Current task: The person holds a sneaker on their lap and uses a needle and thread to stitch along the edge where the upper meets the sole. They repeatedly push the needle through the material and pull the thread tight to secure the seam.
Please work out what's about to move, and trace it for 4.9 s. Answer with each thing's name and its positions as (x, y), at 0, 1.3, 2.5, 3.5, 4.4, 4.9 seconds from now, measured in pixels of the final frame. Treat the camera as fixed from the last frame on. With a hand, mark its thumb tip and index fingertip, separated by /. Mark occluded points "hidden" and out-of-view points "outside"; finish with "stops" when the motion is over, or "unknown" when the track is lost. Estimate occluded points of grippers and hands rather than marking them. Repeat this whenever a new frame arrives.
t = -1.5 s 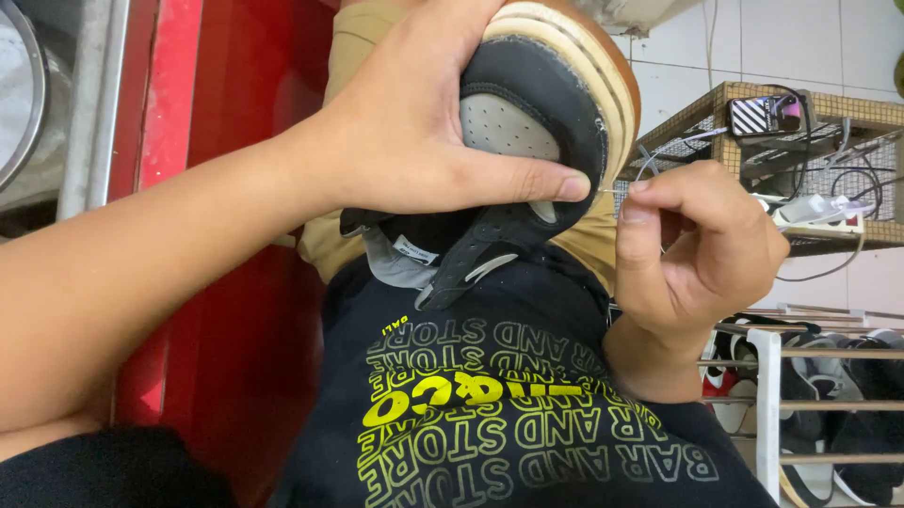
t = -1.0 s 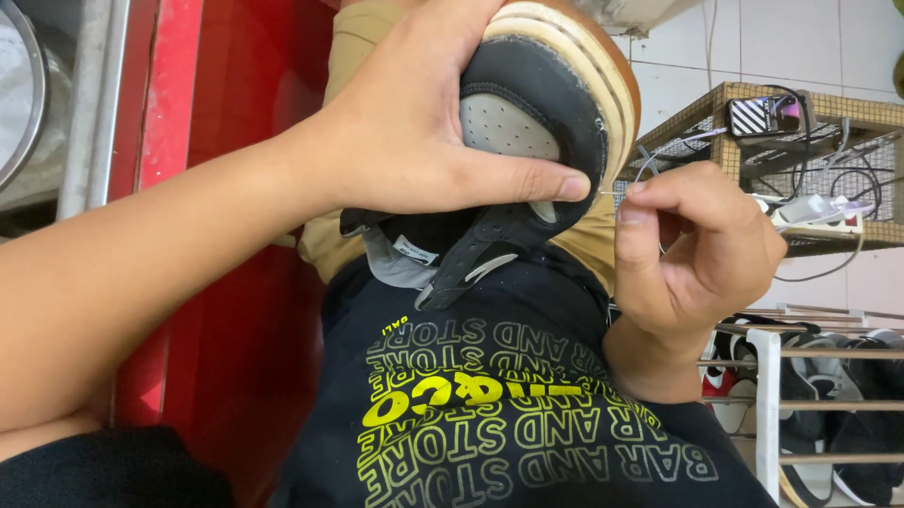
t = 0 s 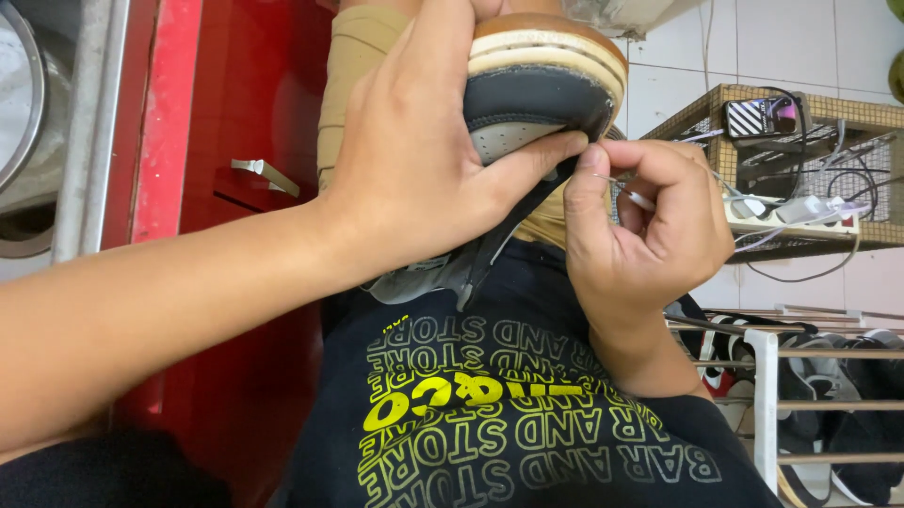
black and grey sneaker: (516, 137) (527, 150) (527, 162) stops
thin bent metal needle: (616, 182) (672, 184) (639, 168) (640, 166) (657, 170) (632, 199)
left hand: (575, 136)/(511, 23) (599, 144)/(555, 50) (597, 160)/(545, 67) (598, 162)/(549, 60) (598, 164)/(551, 62) (595, 154)/(539, 74)
right hand: (602, 145)/(607, 160) (686, 192)/(685, 180) (661, 170)/(650, 169) (668, 161)/(657, 164) (640, 167)/(671, 153) (639, 135)/(654, 145)

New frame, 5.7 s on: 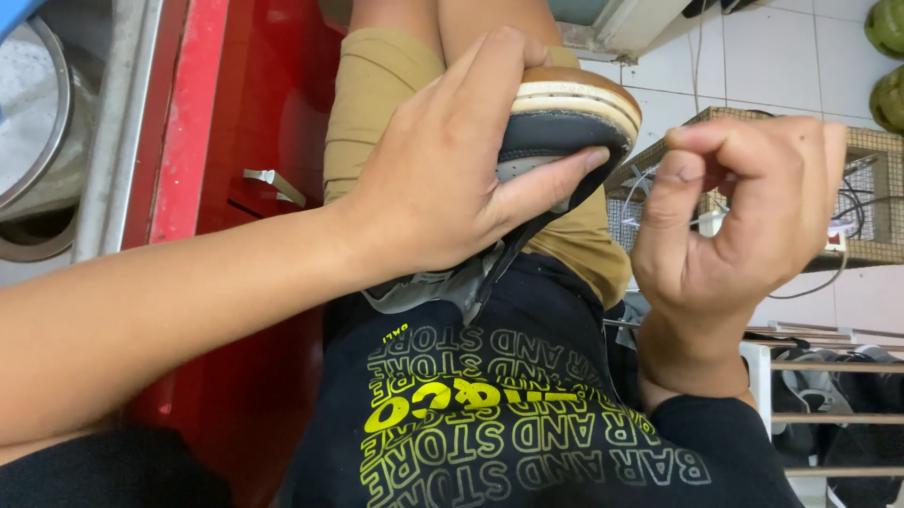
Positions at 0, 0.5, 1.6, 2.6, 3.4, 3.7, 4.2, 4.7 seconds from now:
black and grey sneaker: (525, 167) (526, 168) (531, 162) (494, 177) (513, 297) stops
thin bent metal needle: (702, 219) (644, 212) (646, 165) (778, 119) (666, 282) (647, 287) (643, 278) (642, 273)
left hand: (594, 161)/(542, 86) (586, 161)/(543, 87) (599, 164)/(551, 80) (568, 93)/(567, 34) (599, 272)/(578, 212) (596, 269)/(584, 209) (594, 263)/(579, 209) (593, 261)/(577, 208)
right hand: (690, 152)/(679, 141) (632, 147)/(648, 145) (647, 150)/(672, 154) (720, 149)/(696, 138) (679, 286)/(691, 270) (666, 278)/(674, 264) (667, 266)/(671, 258) (666, 260)/(672, 254)

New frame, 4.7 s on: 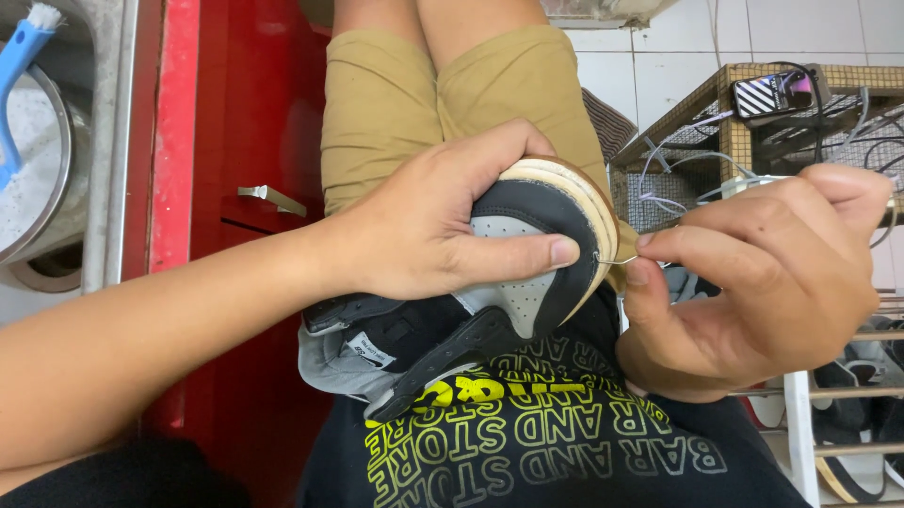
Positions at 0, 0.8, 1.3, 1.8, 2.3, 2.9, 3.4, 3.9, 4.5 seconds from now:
black and grey sneaker: (484, 294) (485, 294) (485, 297) (486, 303) (491, 308) (499, 281) (525, 265) (519, 253) (521, 252)
thin bent metal needle: (621, 261) (649, 245) (669, 242) (632, 258) (589, 229) (628, 261) (606, 257) (593, 240) (595, 231)
left hand: (562, 253)/(544, 198) (562, 253)/(545, 198) (563, 259)/(547, 203) (570, 261)/(579, 187) (576, 246)/(583, 227) (572, 219)/(579, 164) (574, 225)/(577, 170) (563, 195)/(554, 135) (567, 196)/(557, 137)
right hand: (643, 246)/(652, 238) (662, 236)/(678, 233) (681, 236)/(710, 225) (659, 241)/(665, 239) (611, 215)/(615, 233) (646, 247)/(650, 248) (623, 249)/(629, 246) (612, 234)/(618, 227) (610, 223)/(619, 223)

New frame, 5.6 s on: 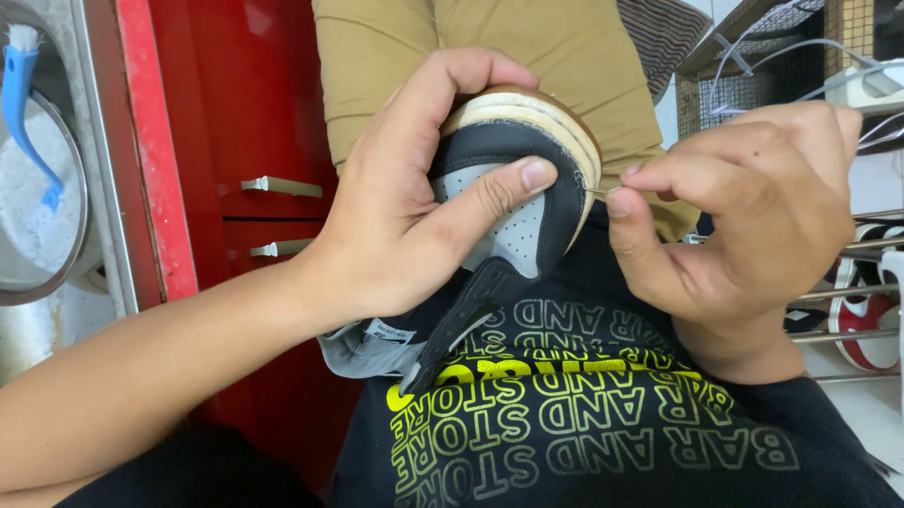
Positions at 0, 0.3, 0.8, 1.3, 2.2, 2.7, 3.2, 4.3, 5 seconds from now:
thin bent metal needle: (602, 192) (601, 187) (636, 175) (604, 193) (605, 190) (601, 193) (604, 192) (607, 179) (605, 188)
right hand: (620, 179)/(637, 174) (618, 183)/(638, 170) (648, 169)/(668, 164) (621, 183)/(638, 176) (621, 182)/(642, 172) (618, 184)/(635, 172) (625, 182)/(642, 175) stops

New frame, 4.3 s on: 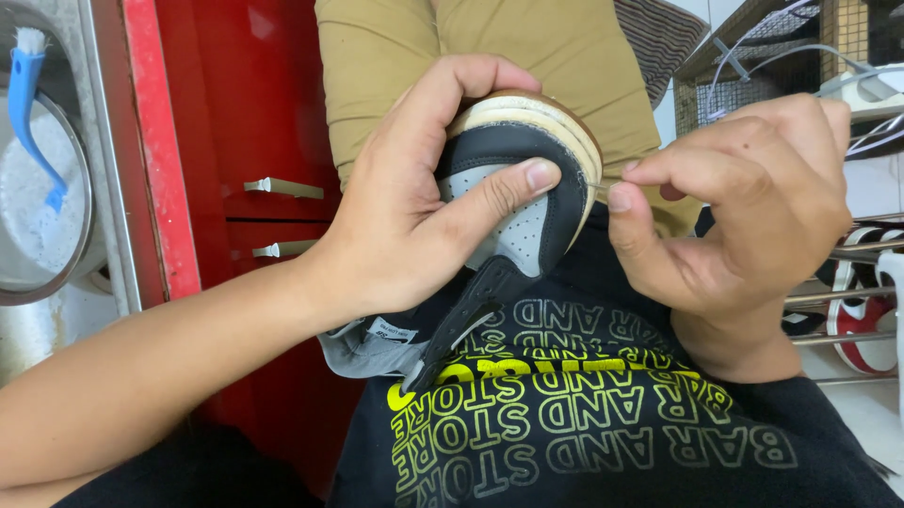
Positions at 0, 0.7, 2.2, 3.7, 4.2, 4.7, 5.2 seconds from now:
thin bent metal needle: (606, 181) (604, 189) (631, 179) (601, 191) stops
right hand: (618, 179)/(640, 169) (622, 180)/(639, 173) (651, 180)/(672, 175) (619, 185)/(636, 178) stops

